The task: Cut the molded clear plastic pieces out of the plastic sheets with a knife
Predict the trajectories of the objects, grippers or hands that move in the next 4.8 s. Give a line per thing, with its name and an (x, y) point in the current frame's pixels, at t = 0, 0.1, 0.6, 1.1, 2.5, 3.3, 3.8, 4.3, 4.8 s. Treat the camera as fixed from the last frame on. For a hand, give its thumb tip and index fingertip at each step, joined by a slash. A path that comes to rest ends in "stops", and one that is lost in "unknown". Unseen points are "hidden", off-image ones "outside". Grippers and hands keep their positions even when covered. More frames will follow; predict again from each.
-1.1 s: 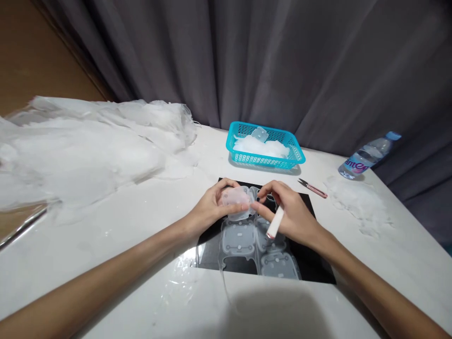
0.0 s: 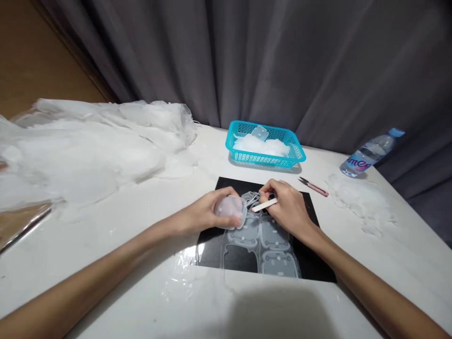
white craft knife: (265, 204) (267, 206) (267, 215) (265, 224) (277, 245) (304, 165) (312, 231) (309, 234) (308, 237)
molded clear plastic sheet: (258, 239) (258, 240) (260, 243) (260, 243) (260, 243) (258, 230) (259, 224) stops
clear plastic piece: (232, 211) (232, 211) (235, 214) (236, 218) (249, 209) hidden hidden hidden hidden
left hand: (247, 225)/(241, 210) (245, 218)/(241, 208) (250, 203)/(245, 210) (252, 209)/(246, 214) (243, 209)/(247, 212) (247, 232)/(252, 213) (264, 228)/(269, 206) (272, 241)/(276, 214) (273, 242)/(279, 215)
right hand: (264, 194)/(264, 196) (261, 199)/(261, 201) (252, 207)/(246, 205) (252, 214)/(251, 214) (261, 212)/(259, 212) (294, 147)/(278, 157) (283, 224)/(280, 223) (281, 230)/(280, 229) (279, 230)/(280, 234)

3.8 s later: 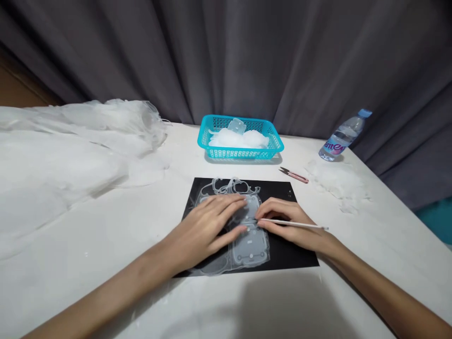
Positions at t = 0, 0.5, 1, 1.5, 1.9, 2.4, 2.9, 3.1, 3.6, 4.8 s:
white craft knife: (291, 224) (287, 227) (286, 231) (286, 233) (339, 222) (289, 235) (287, 239) (323, 234) (288, 239) (296, 196)
left hand: (243, 228)/(248, 204) (253, 240)/(257, 211) (254, 241)/(259, 212) (253, 241)/(259, 212) (253, 240)/(258, 209) (253, 240)/(257, 210) (253, 239)/(258, 210) (252, 239)/(258, 209) (252, 239)/(257, 209) (252, 235)/(250, 184)
right hand: (262, 221)/(259, 221) (260, 228)/(259, 227) (258, 229)/(260, 232) (257, 230)/(258, 233) (289, 214)/(294, 219) (262, 231)/(261, 233) (261, 229)/(261, 234) (280, 224)/(281, 229) (261, 230)/(261, 234) (273, 181)/(266, 181)

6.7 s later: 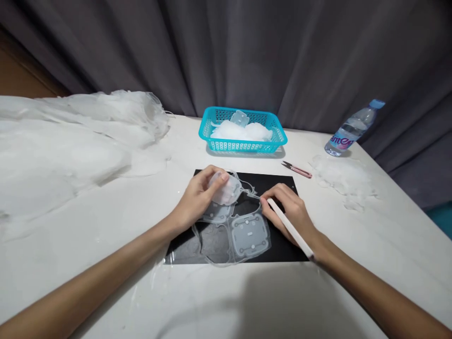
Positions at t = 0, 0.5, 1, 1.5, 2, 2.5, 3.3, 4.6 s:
white craft knife: (290, 227) (295, 226) (264, 236) (259, 207) (266, 247) (268, 258) hidden (265, 201)
molded clear plastic sheet: (232, 222) (233, 224) (231, 229) (247, 218) (242, 221) (242, 221) (239, 208) (241, 210)
clear plastic piece: (226, 189) (228, 192) (231, 198) (220, 229) (231, 214) (242, 216) hidden hidden
left hand: (228, 174)/(225, 180) (243, 201)/(230, 187) (243, 197)/(235, 198) (238, 240)/(232, 230) (238, 212)/(234, 208) (237, 217)/(238, 220) (235, 210)/(234, 194) (225, 201)/(234, 192)
right hand: (266, 199)/(264, 205) (269, 197)/(262, 197) (249, 212)/(246, 205) (264, 202)/(264, 204) (250, 218)/(251, 214) (258, 220)/(253, 217) (260, 146)/(253, 152) (234, 203)/(236, 200)

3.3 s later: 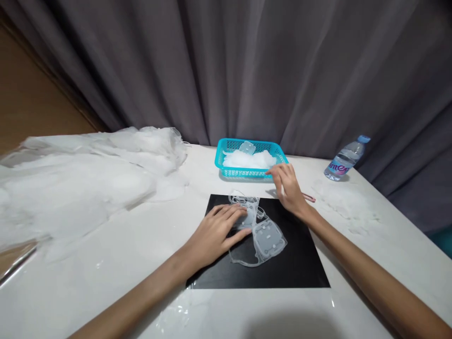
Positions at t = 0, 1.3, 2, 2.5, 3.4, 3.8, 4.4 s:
white craft knife: hidden (279, 224) (277, 228) (273, 233) (275, 229) (272, 232) (287, 221)
left hand: (252, 232)/(249, 217) (242, 223)/(249, 214) stops
right hand: (272, 173)/(265, 178) (251, 225)/(252, 222) (250, 229)/(251, 228) (252, 229)/(249, 230) (252, 229)/(249, 230) (251, 229)/(247, 231) (258, 222)/(257, 220)

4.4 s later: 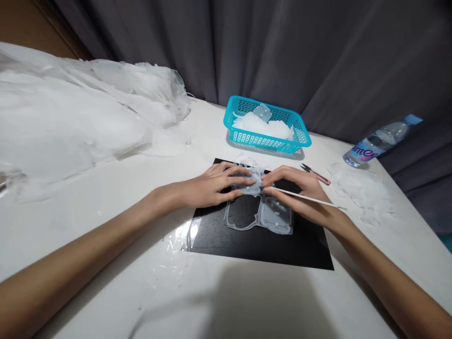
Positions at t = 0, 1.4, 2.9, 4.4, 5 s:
white craft knife: (304, 197) (285, 207) (274, 217) (283, 210) (290, 220)
molded clear plastic sheet: (259, 199) (257, 202) (255, 201) (253, 198) (248, 194)
clear plastic piece: hidden hidden (245, 177) (238, 185) (208, 158)
left hand: (242, 195)/(258, 183) (240, 195)/(255, 186) (255, 187)/(249, 195) (250, 185)/(245, 181) (215, 144)/(208, 149)
right hand: (267, 193)/(266, 192) (255, 201)/(256, 202) (254, 194)/(247, 190) (257, 189)/(256, 185) (266, 184)/(265, 191)

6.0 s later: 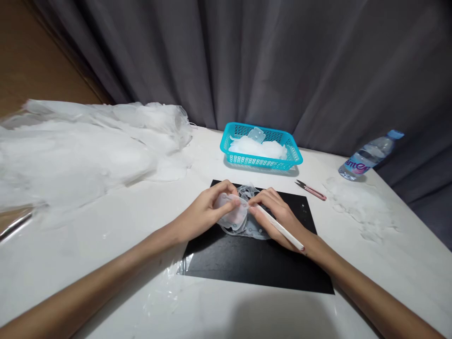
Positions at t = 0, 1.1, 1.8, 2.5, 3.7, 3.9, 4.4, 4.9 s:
white craft knife: (280, 227) (287, 238) (309, 221) (295, 225) (300, 239) (297, 240) (313, 240) (299, 242)
molded clear plastic sheet: (250, 218) (249, 220) (258, 217) (250, 206) (253, 204) stops
clear plastic piece: (231, 212) (239, 211) (262, 199) hidden hidden hidden hidden hidden
left hand: (242, 200)/(237, 203) (245, 200)/(239, 202) (253, 223)/(252, 205) (250, 223)/(252, 202) (251, 254)/(267, 233) stops
right hand: (252, 210)/(249, 211) (257, 209)/(252, 208) (280, 192)/(276, 194) (270, 213)/(266, 208) (273, 236)/(264, 234) (272, 237)/(263, 235) (286, 232)/(274, 230) (275, 237)/(265, 233)

